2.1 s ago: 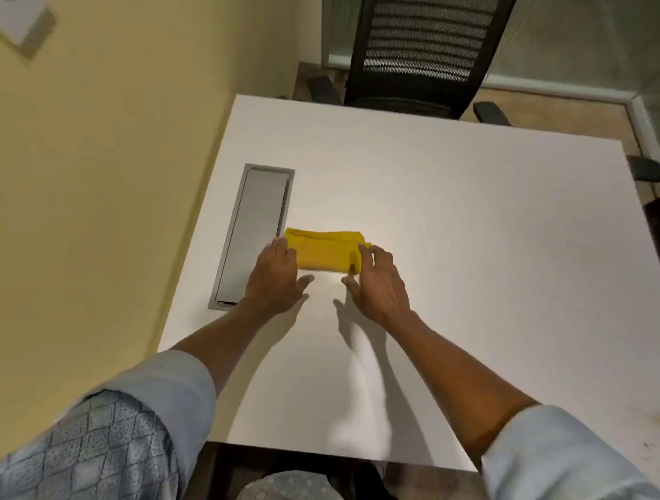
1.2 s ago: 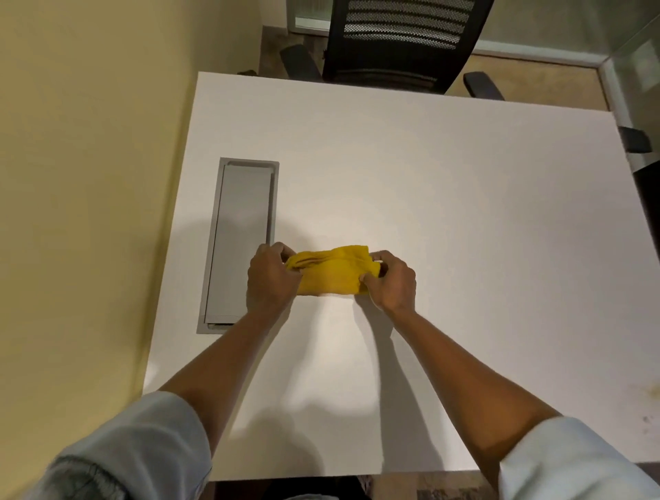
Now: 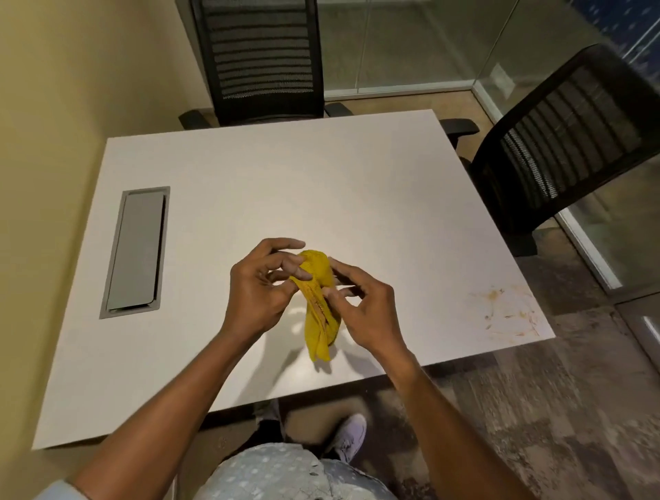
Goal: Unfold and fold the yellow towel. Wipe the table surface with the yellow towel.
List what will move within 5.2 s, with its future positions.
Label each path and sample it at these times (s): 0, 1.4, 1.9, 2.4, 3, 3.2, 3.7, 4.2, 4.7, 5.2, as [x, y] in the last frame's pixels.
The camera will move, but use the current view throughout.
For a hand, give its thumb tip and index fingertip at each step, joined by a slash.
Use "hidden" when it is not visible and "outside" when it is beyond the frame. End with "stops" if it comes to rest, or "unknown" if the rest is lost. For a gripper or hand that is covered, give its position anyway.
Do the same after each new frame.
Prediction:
yellow towel: [320, 302] [319, 247] [325, 269] [388, 305] [466, 300] [444, 324] [434, 321] [443, 326] stops
left hand: [299, 280]/[305, 274] [305, 208]/[300, 214] [304, 236]/[298, 218] [353, 285]/[356, 274] [428, 277]/[437, 264] [420, 291]/[425, 289] [410, 287]/[408, 270] [418, 304]/[413, 272] [424, 336]/[413, 272] [427, 336]/[414, 272]
right hand: [330, 286]/[331, 260] [362, 272]/[356, 259] [354, 291]/[376, 258] [417, 335]/[425, 327] [495, 340]/[492, 314] [452, 369]/[446, 346] [417, 338]/[421, 310] [430, 338]/[439, 315] [432, 334]/[440, 310] [430, 334]/[444, 314]

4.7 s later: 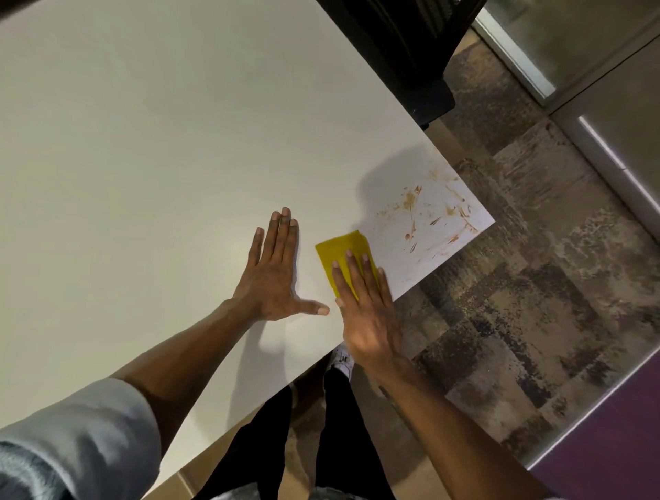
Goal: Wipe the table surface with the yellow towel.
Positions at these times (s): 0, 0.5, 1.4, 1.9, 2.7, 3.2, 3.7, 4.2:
yellow towel: [351, 271] [356, 275] [398, 196] [394, 200] [357, 248] [382, 239] [395, 240] [405, 231]
left hand: [331, 308]/[292, 221] [334, 309]/[291, 221] [333, 307]/[292, 221] [334, 306]/[294, 220] [334, 308]/[292, 221] [334, 307]/[292, 221] [359, 298]/[314, 216] [371, 291]/[327, 201]
right hand: [343, 296]/[343, 261] [340, 298]/[349, 264] [381, 215]/[394, 183] [377, 221]/[389, 186] [343, 275]/[351, 238] [376, 271]/[382, 229] [393, 277]/[394, 232] [403, 268]/[405, 223]

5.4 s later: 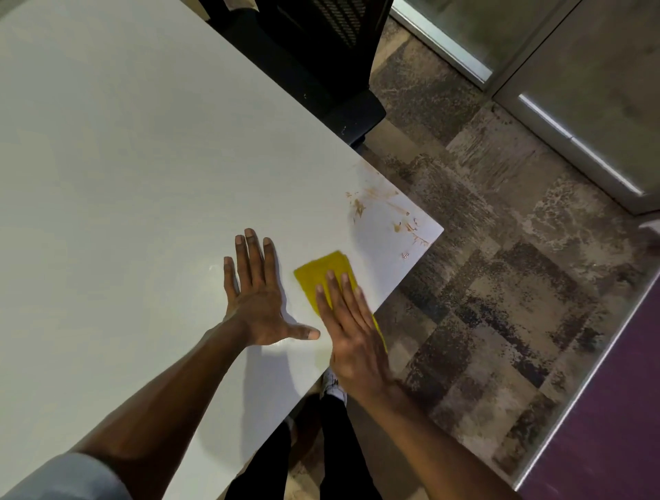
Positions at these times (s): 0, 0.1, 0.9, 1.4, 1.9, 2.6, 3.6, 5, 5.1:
yellow towel: [335, 296] [341, 280] [342, 178] [337, 161] [343, 152] [364, 169] [367, 170] [370, 217] [371, 232]
right hand: [347, 320]/[327, 286] [355, 307]/[332, 265] [344, 211]/[335, 160] [341, 194]/[331, 147] [344, 186]/[338, 141] [353, 194]/[362, 152] [355, 197]/[366, 151] [359, 248]/[368, 196] [358, 269]/[366, 214]

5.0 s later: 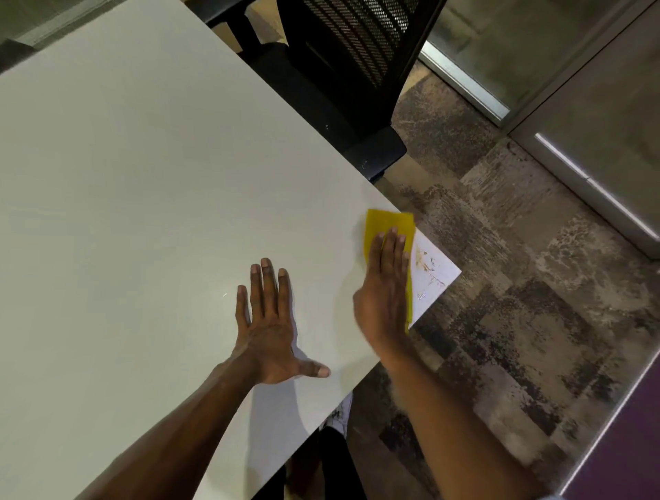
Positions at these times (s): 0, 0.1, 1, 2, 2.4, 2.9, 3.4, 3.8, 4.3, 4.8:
yellow towel: [389, 256] [388, 272] [405, 227] [404, 279] [390, 327] [413, 315] [420, 305] [452, 261] [441, 270] [415, 281]
left hand: [338, 368]/[279, 270] [338, 368]/[278, 270] [338, 369]/[280, 271] [340, 372]/[284, 272] [350, 368]/[285, 271] [401, 359]/[335, 264] [400, 355]/[334, 262] stops
right hand: [375, 286]/[389, 236] [374, 307]/[385, 253] [390, 250]/[405, 206] [401, 315]/[399, 266] [394, 367]/[382, 315] [407, 355]/[407, 302] [418, 339]/[416, 295] [446, 302]/[462, 254] [439, 306]/[443, 254] [418, 308]/[409, 258]

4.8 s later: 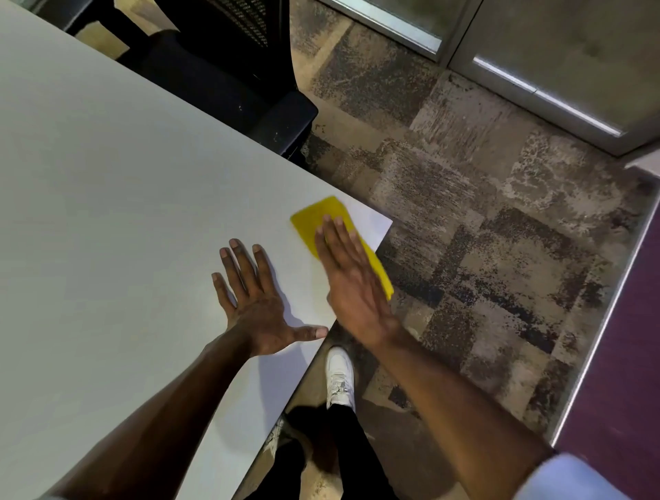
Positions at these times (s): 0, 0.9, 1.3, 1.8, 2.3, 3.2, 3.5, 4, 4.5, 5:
yellow towel: [338, 245] [333, 207] [334, 205] [326, 253] [309, 265] [262, 177] [304, 182] [310, 230] [366, 213] [340, 260]
left hand: [332, 321]/[255, 247] [329, 322]/[255, 249] [332, 322]/[253, 246] [331, 321]/[250, 247] [330, 325]/[251, 251] [331, 322]/[253, 248] [329, 321]/[251, 247] [338, 330]/[259, 252] [333, 321]/[253, 247] [316, 351]/[251, 249]
right hand: [348, 272]/[326, 224] [337, 236]/[325, 189] [338, 240]/[322, 189] [328, 279]/[312, 239] [316, 297]/[292, 258] [262, 200]/[240, 157] [298, 204]/[295, 157] [312, 256]/[288, 213] [374, 249]/[360, 197] [350, 287]/[333, 246]

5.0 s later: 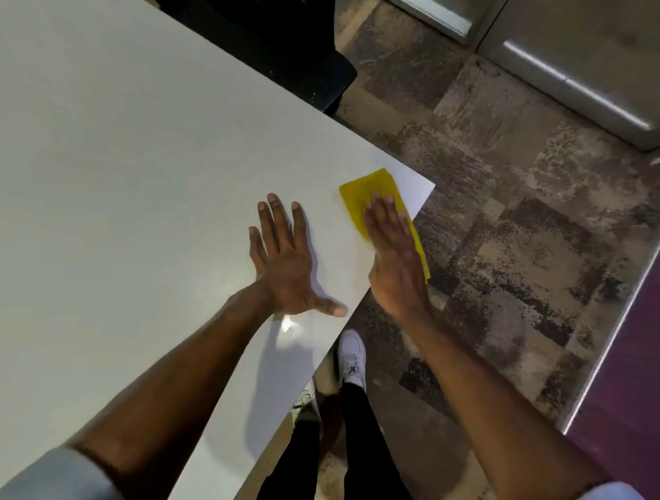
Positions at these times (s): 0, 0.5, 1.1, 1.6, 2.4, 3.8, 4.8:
yellow towel: [383, 219] [314, 321] [334, 274] [331, 337] [375, 313] [417, 224] [427, 215]
left hand: [356, 308]/[292, 203] [288, 352]/[271, 226] [256, 279]/[261, 243] [289, 268]/[282, 225] [394, 243]/[354, 188] [400, 243]/[359, 188] [398, 240]/[359, 187]
right hand: [391, 248]/[377, 204] [322, 350]/[302, 308] [341, 312]/[326, 259] [319, 389]/[341, 330] [372, 317]/[390, 290] [412, 235]/[436, 209] [422, 225]/[446, 200]

